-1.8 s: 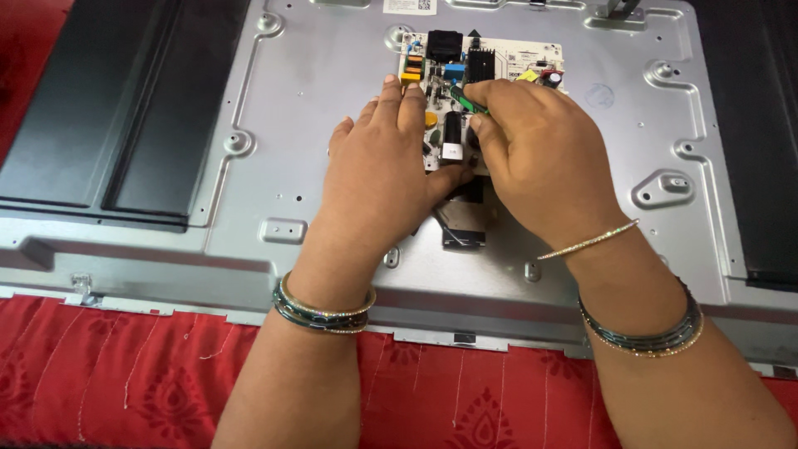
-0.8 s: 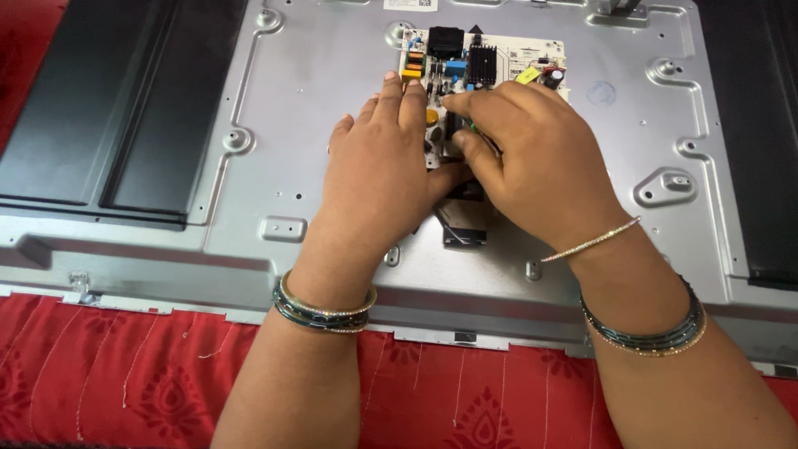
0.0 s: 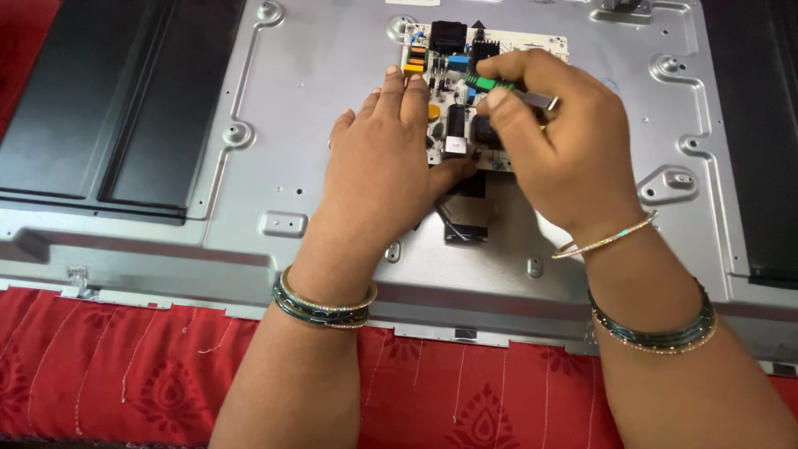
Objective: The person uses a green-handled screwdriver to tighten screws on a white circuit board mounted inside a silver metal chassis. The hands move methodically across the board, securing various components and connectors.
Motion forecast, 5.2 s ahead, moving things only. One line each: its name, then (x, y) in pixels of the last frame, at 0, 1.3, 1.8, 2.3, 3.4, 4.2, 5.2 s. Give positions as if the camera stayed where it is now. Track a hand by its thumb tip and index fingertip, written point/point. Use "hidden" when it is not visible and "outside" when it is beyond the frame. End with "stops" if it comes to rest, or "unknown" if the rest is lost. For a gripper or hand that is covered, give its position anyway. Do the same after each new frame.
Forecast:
green-handled metal tool: (499, 87) (483, 104) (482, 112) (480, 105) (476, 107) (475, 106) (484, 102)
left hand: (466, 168)/(411, 79) (444, 168)/(401, 91) (447, 166)/(403, 86) (452, 171)/(398, 82) (457, 166)/(399, 83) (465, 168)/(406, 75) (473, 161)/(413, 76)
right hand: (499, 94)/(487, 73) (491, 107)/(475, 91) (481, 113)/(471, 92) (479, 111)/(476, 89) (475, 117)/(472, 92) (470, 115)/(470, 90) (485, 102)/(480, 84)

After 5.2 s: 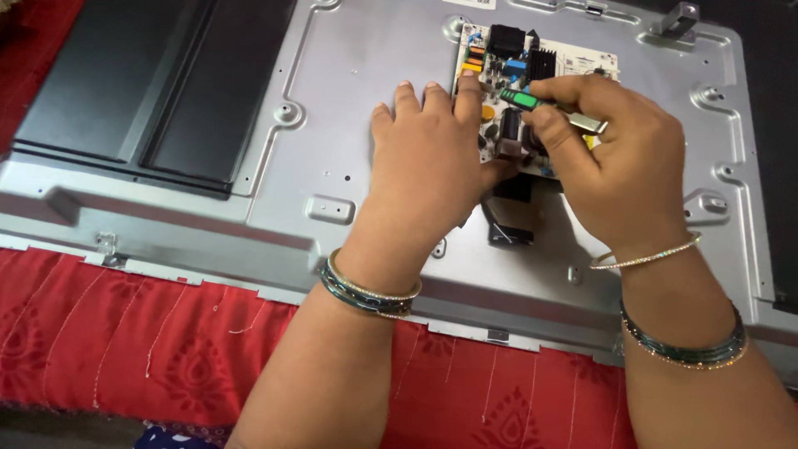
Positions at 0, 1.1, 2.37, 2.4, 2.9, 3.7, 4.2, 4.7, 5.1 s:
green-handled metal tool: (541, 106) (535, 96) (529, 99) (527, 99) (529, 97) (529, 96) (541, 86) (524, 90) (523, 91)
left hand: (512, 165)/(461, 74) (518, 172)/(476, 66) (516, 170)/(472, 66) (516, 169)/(472, 64) (520, 167)/(476, 68) (523, 169)/(480, 68) (523, 169)/(489, 62) (520, 169)/(482, 69) (522, 169)/(485, 73)
right hand: (543, 106)/(538, 88) (532, 105)/(526, 80) (525, 110)/(521, 77) (523, 111)/(520, 77) (525, 111)/(525, 75) (527, 111)/(530, 76) (536, 97)/(539, 70) (526, 110)/(525, 70) (526, 114)/(522, 72)

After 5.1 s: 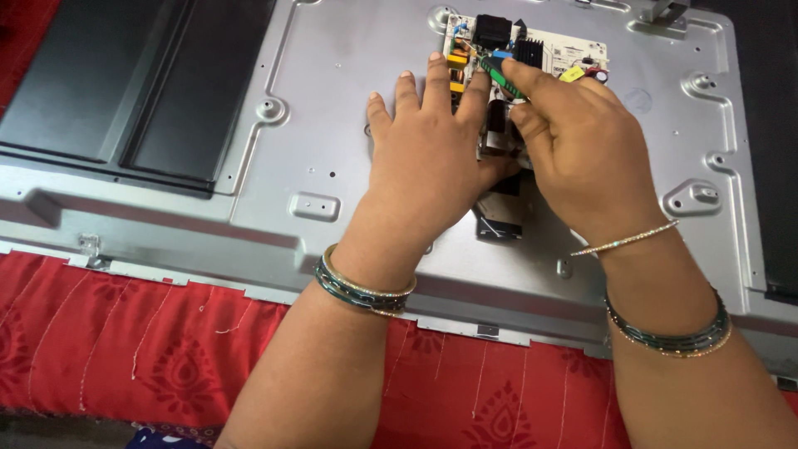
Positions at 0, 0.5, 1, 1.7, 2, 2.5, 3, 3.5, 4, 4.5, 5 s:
green-handled metal tool: (511, 87) (526, 82) (525, 88) (535, 87) (529, 95) (513, 99) (528, 107) (521, 119) (518, 122) (530, 119) (524, 127)
left hand: (512, 166)/(474, 70) (514, 167)/(468, 63) (512, 168)/(470, 64) (496, 165)/(444, 58) (489, 164)/(429, 55) (489, 163)/(429, 54) (466, 171)/(423, 59) (473, 171)/(435, 52) (474, 167)/(441, 54) stops
right hand: (515, 111)/(510, 68) (532, 89)/(527, 66) (529, 93)/(521, 69) (557, 92)/(546, 84) (540, 97)/(537, 89) (509, 107)/(515, 88) (541, 109)/(537, 108) (534, 118)/(534, 116) (522, 124)/(514, 112) (542, 114)/(523, 109) (536, 121)/(515, 113)

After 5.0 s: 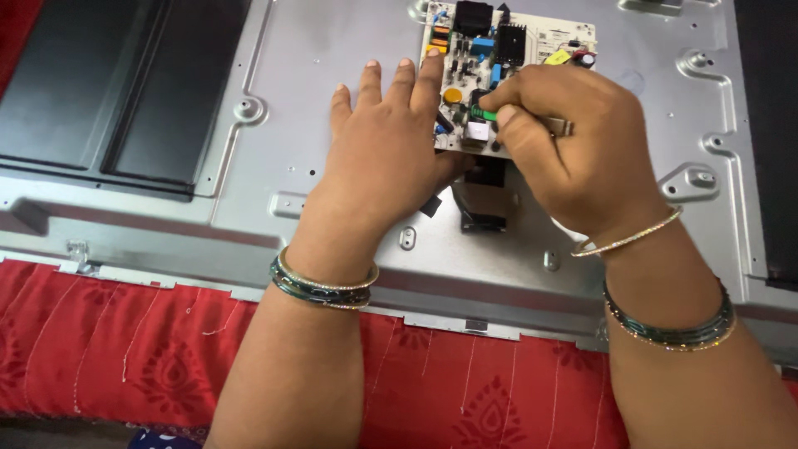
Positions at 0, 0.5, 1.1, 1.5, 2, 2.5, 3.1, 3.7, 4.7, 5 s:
green-handled metal tool: (503, 117) (520, 118) (525, 114) (522, 121) (517, 126) (504, 128) (502, 134) (502, 135) (541, 130) (539, 130)
right hand: (513, 110)/(494, 104) (536, 105)/(516, 125) (535, 98)/(515, 122) (536, 106)/(522, 127) (530, 114)/(510, 127) (517, 122)/(495, 126) (511, 133)/(494, 126) (512, 129)/(493, 127) (555, 106)/(563, 144) (557, 109)/(566, 145)

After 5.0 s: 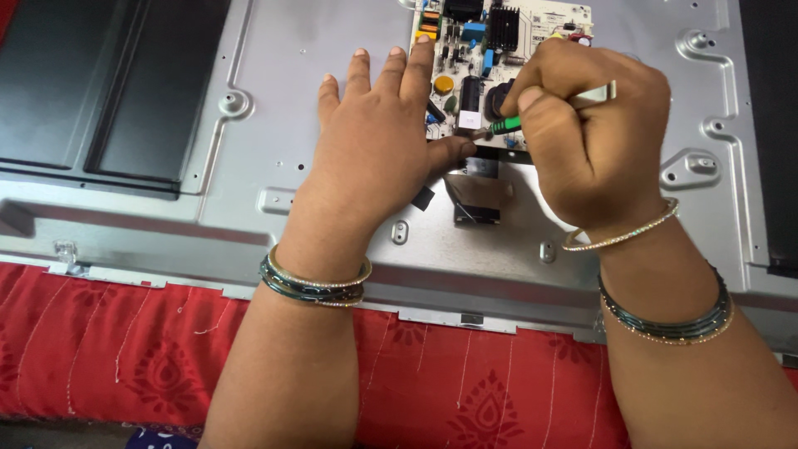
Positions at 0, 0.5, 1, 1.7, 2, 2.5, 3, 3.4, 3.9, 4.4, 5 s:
green-handled metal tool: (527, 120) (585, 122) (601, 150) (590, 137) (591, 136) (599, 129) (596, 129) (593, 127) (584, 127) stops
left hand: (467, 147)/(416, 37) (468, 177)/(422, 100) (490, 184)/(482, 97) (492, 179)/(509, 110) stops
right hand: (544, 98)/(555, 134) (600, 106)/(584, 124) (614, 137)/(584, 137) (603, 118)/(571, 129) (609, 118)/(569, 129) (616, 112)/(578, 123) (612, 108)/(573, 128) (609, 100)/(574, 124) (596, 104)/(562, 126) stops

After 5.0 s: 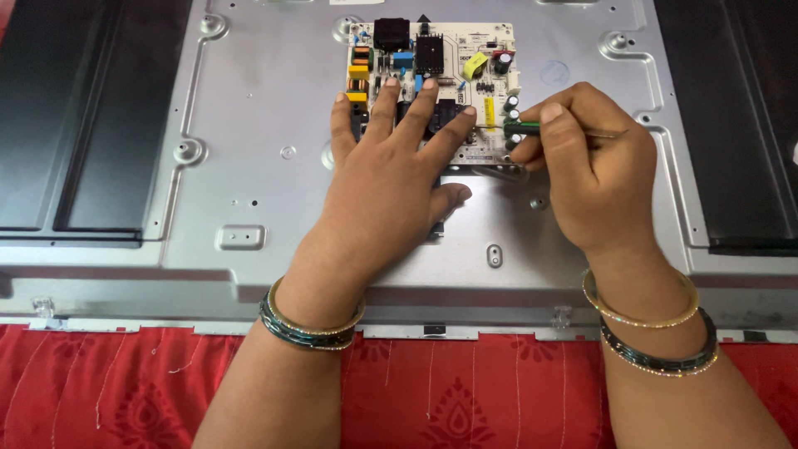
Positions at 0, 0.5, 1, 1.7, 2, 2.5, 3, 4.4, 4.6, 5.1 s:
right hand: (556, 106)/(526, 127) (556, 104)/(526, 126) (557, 102)/(533, 119) (552, 101)/(531, 123) (550, 101)/(531, 124) (552, 104)/(536, 122) (544, 106)/(532, 120) (545, 100)/(535, 115) (550, 100)/(538, 118) (538, 104)/(528, 119)

